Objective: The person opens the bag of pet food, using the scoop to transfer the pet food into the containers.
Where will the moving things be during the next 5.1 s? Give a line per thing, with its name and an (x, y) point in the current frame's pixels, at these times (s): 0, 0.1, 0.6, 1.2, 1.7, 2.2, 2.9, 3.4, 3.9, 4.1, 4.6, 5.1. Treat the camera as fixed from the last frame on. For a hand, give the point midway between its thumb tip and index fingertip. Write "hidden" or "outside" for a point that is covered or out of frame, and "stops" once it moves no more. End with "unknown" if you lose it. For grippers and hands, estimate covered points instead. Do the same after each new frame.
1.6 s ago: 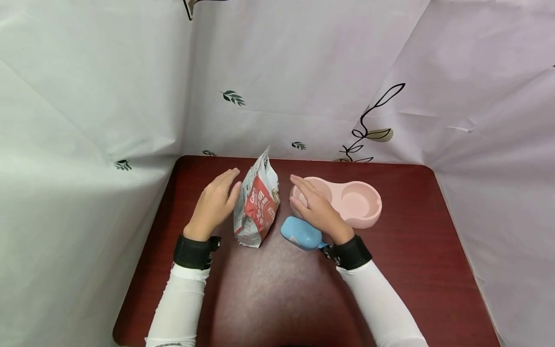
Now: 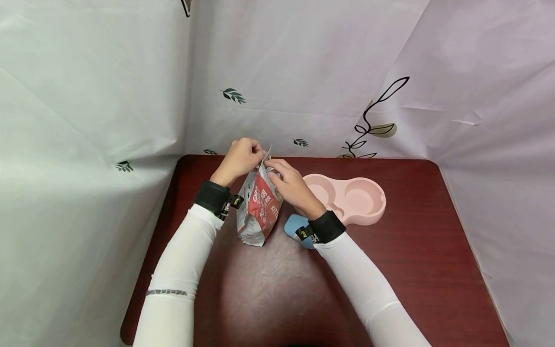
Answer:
right hand: (267, 166) (267, 166) (268, 157) (268, 154) (268, 156) (268, 156) (268, 155) (269, 156) (274, 159) (275, 159) (272, 168) (281, 170)

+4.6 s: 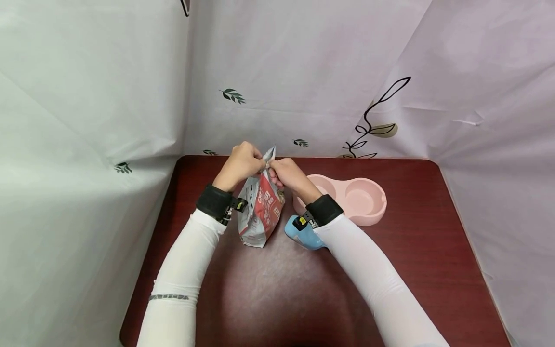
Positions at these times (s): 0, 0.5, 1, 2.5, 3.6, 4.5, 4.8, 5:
white and red pet food bag: (261, 202) (260, 202) (263, 199) (266, 200) (254, 180) (249, 182) stops
left hand: (265, 166) (256, 165) (251, 162) (253, 169) (250, 156) (257, 171) (260, 177) (260, 182)
right hand: (272, 169) (281, 171) (293, 172) (291, 181) (272, 191) (274, 204) (279, 209) (297, 209)

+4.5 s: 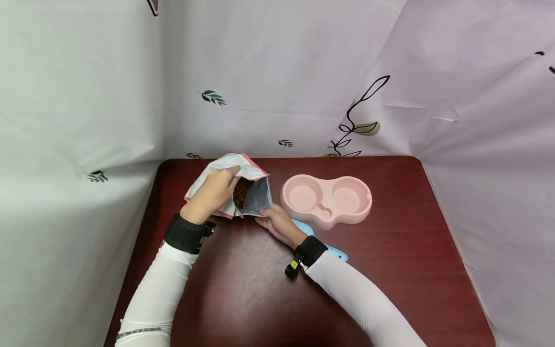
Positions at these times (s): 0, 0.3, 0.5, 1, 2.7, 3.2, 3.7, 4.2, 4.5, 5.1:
light blue plastic scoop: (304, 230) (304, 230) (304, 230) (299, 235) (301, 240) (301, 240) (305, 227) (289, 216) (276, 213) (262, 206)
left hand: (240, 174) (244, 180) (243, 185) (245, 180) unknown
right hand: (259, 206) (265, 212) (283, 211) (320, 238) (320, 256) (319, 256) (327, 245) (310, 234) (294, 229) (280, 218)

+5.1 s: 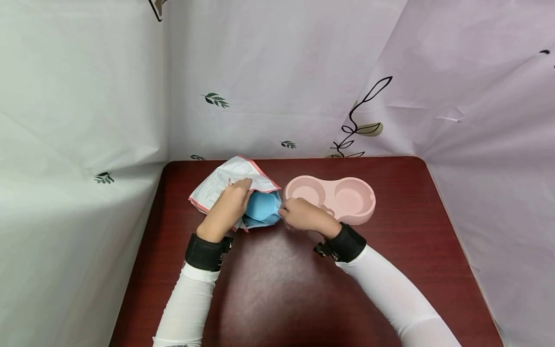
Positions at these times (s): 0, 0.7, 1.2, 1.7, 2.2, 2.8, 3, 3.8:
light blue plastic scoop: (263, 206) (257, 205) (257, 207) (256, 206) (257, 205) (261, 208) (264, 209) (309, 209)
right hand: (282, 219) (273, 217) (267, 217) (266, 218) (273, 219) (275, 222) (279, 221) (332, 223)

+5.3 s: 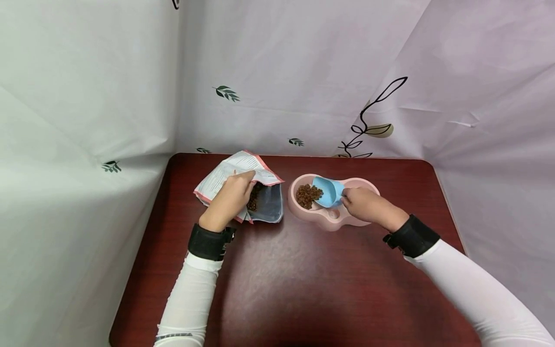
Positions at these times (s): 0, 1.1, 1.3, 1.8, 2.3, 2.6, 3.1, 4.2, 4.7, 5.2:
light blue plastic scoop: (330, 193) (329, 194) (328, 195) (310, 206) (307, 211) (297, 214) (282, 208) (267, 200) (262, 200) (261, 201)
right hand: (346, 203) (350, 207) (348, 209) (336, 219) (337, 226) (323, 225) (304, 220) (282, 211) (274, 211) (270, 210)

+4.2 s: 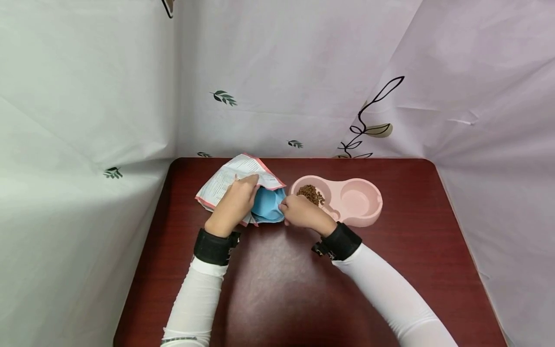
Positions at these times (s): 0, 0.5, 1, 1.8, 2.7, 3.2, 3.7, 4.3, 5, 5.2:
light blue plastic scoop: (266, 202) (261, 203) (260, 203) (262, 203) (270, 207) (281, 210) (311, 212) (355, 207) (375, 208) (376, 207)
right hand: (281, 214) (273, 213) (269, 212) (274, 216) (284, 219) (303, 223) (336, 229) (379, 225) (398, 222) (399, 220)

